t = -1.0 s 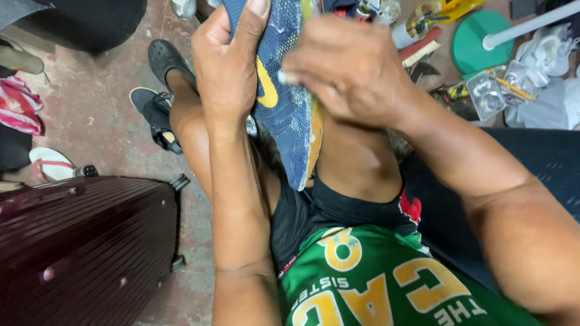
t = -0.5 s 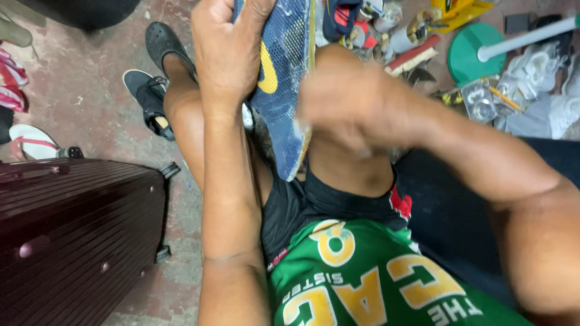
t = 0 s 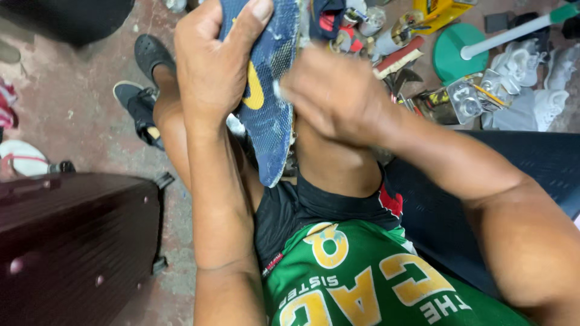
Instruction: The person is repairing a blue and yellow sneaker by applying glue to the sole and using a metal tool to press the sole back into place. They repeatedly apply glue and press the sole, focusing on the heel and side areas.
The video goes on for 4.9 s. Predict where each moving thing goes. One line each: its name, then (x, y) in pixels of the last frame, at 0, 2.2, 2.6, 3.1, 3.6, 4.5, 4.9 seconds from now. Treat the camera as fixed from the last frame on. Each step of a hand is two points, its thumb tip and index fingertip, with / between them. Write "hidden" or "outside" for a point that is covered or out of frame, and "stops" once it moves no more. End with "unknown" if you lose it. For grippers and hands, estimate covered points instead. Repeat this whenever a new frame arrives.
blue and yellow sneaker: (269, 77) hidden (257, 104) (263, 104) (268, 95) stops
small white wad: (278, 90) (277, 119) (269, 122) (274, 66) (276, 109) (293, 51) (277, 99)
right hand: (294, 100)/(292, 91) (289, 122)/(284, 114) (274, 120)/(276, 108) (285, 91)/(281, 81) (290, 94)/(280, 86) (299, 66)/(303, 61) (293, 90)/(293, 86)

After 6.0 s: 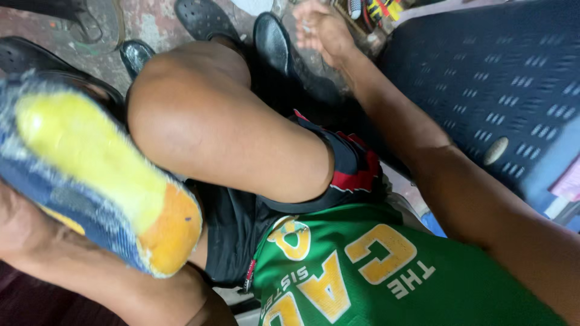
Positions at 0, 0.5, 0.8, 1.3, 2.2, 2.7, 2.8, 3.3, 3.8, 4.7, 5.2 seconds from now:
blue and yellow sneaker: (86, 172) (110, 154) (82, 139) (96, 188) (141, 195) (140, 198) (136, 199) (141, 195) (137, 189) stops
flat metal knife: hidden hidden hidden (277, 21) (160, 145) (153, 151) (155, 154) (161, 160) (135, 149) (145, 152) (140, 148)
left hand: outside/(21, 152) (8, 127)/(40, 148) (42, 97)/(87, 110) (56, 126)/(87, 147) (69, 157)/(92, 178) (58, 162)/(74, 165) (55, 161)/(71, 165) (61, 158)/(75, 166) (51, 150)/(91, 168) (55, 151)/(92, 170) (46, 152)/(91, 173)
right hand: (304, 10)/(294, 15) (289, 59)/(302, 45) (289, 56)/(299, 46) (274, 24)/(273, 36) (183, 152)/(189, 138) (182, 159)/(180, 147) (187, 158)/(185, 147) (180, 159)/(182, 147) (158, 160)/(158, 147) (176, 151)/(180, 139) (173, 149)/(175, 135)

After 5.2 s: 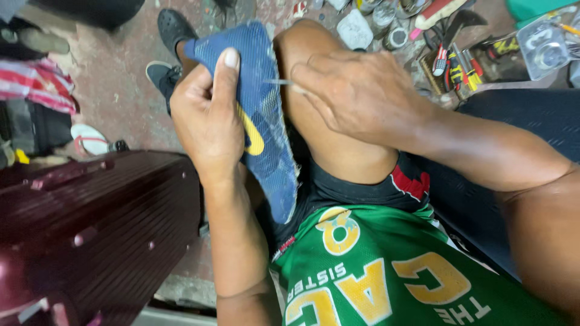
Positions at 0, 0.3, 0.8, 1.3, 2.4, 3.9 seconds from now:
blue and yellow sneaker: (261, 115) (262, 115) (263, 115) (260, 114) (240, 115) (231, 105)
flat metal knife: (283, 81) (284, 101) (285, 84) (284, 81) (281, 82) (256, 108)
left hand: (226, 54)/(237, 87) (229, 54)/(242, 81) (225, 59)/(240, 83) (228, 58)/(242, 77) (221, 49)/(220, 88) (198, 48)/(200, 46)
right hand: (305, 92)/(313, 81) (298, 104)/(303, 90) (296, 101)/(307, 92) (300, 94)/(311, 84) (293, 99)/(304, 87) (271, 120)/(284, 112)

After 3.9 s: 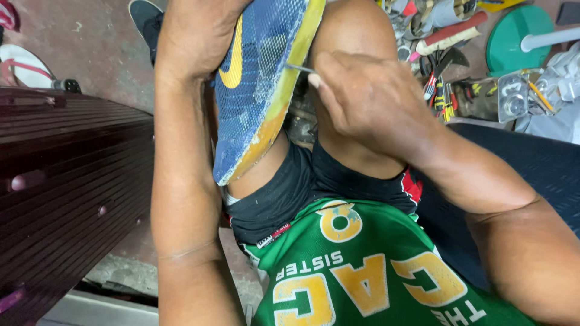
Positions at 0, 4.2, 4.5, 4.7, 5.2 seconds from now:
blue and yellow sneaker: (261, 63) hidden (254, 73) stops
flat metal knife: (303, 69) (288, 99) (286, 101) (282, 74) (284, 80)
right hand: (315, 85)/(330, 81) (297, 104)/(311, 98) (293, 99)/(305, 94) (293, 95)/(306, 88) (286, 98)/(300, 94)

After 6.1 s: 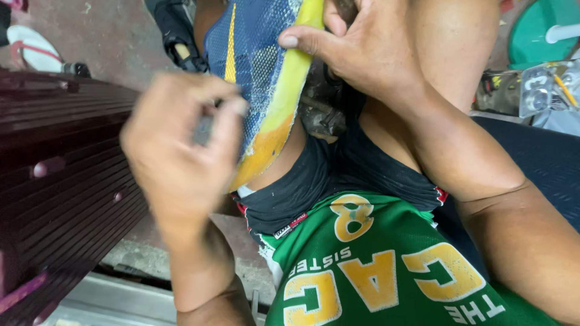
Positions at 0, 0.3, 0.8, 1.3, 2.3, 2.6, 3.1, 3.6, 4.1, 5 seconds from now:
blue and yellow sneaker: (263, 68) (250, 71) (257, 62) (257, 63) (261, 60) (259, 65) (262, 70) (259, 77) (232, 66) (237, 56)
flat metal knife: (346, 9) (325, 18) (302, 20) (320, 21) (313, 19) (332, 23) (338, 32) hidden hidden (266, 113)
left hand: (234, 98)/(227, 87) (257, 102)/(241, 89) (251, 102)/(243, 105) (244, 113)/(234, 110) (252, 105)/(243, 101) (230, 111)/(222, 93) (244, 126)/(249, 104) (215, 81)/(201, 63) (234, 50)/(170, 7) (233, 23)/outside
right hand: (290, 39)/(344, 39) (265, 47)/(310, 32) (266, 65)/(294, 1) (282, 70)/(309, 4) (276, 66)/(303, 3) (286, 66)/(315, 10) (285, 61)/(322, 46) (295, 54)/(326, 48) (324, 48)/(340, 49) (271, 127)/(293, 119)

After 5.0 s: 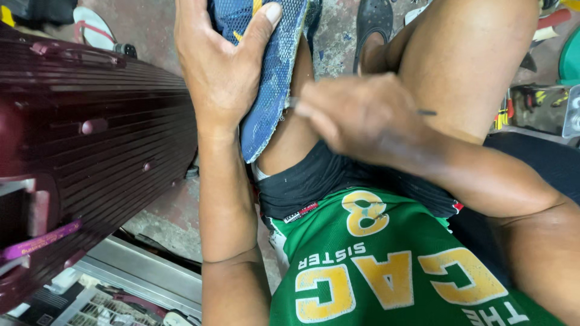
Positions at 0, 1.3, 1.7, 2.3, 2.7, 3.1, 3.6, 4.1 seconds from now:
blue and yellow sneaker: (272, 45) (264, 45) (259, 45) (259, 42) (261, 38) (251, 43) (245, 47) (257, 51)
flat metal knife: (295, 102) (294, 101) (296, 96) (291, 104) (294, 97) (281, 106) (312, 42) (304, 62)
left hand: (272, 13)/outside (259, 4)/outside (256, 11)/outside (250, 9)/outside (251, 9)/outside (248, 20)/outside (230, 37)/(183, 10) (253, 51)/(204, 22)
right hand: (297, 116)/(319, 110) (301, 117)/(318, 108) (304, 109)/(320, 100) (302, 107)/(320, 100) (300, 121)/(310, 111) (290, 106)/(302, 98) (291, 67)/(301, 66) (296, 72)/(306, 63)

